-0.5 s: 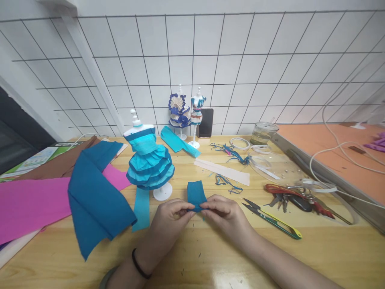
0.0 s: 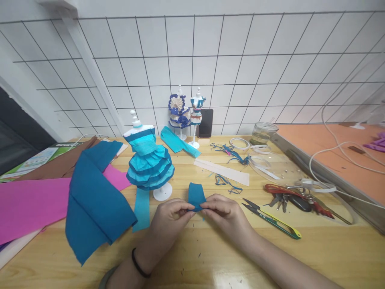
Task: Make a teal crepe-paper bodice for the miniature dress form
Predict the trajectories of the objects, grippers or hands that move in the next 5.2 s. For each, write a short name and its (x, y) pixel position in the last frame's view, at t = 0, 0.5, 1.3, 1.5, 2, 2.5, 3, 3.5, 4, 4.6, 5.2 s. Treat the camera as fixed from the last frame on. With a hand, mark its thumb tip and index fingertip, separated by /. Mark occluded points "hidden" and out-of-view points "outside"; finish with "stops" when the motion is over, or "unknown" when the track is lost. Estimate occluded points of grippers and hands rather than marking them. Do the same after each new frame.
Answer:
left hand: (193, 212)/(196, 209) (192, 212)/(195, 211) (194, 214)/(198, 213) (192, 213)/(196, 211) (192, 211)/(194, 208) (192, 211)/(192, 211) (194, 212)/(189, 212) (196, 213)/(184, 210) (194, 213)/(182, 215) (195, 213)/(198, 210) (193, 212)/(196, 211)
right hand: (203, 211)/(197, 208) (203, 211)/(197, 210) (201, 213)/(198, 212) (202, 211)/(200, 210) (203, 208)/(203, 207) (204, 208)/(203, 207) (204, 207)/(204, 203) (203, 208)/(205, 205) (201, 211)/(205, 208) (201, 211)/(198, 209) (202, 212)/(197, 206)

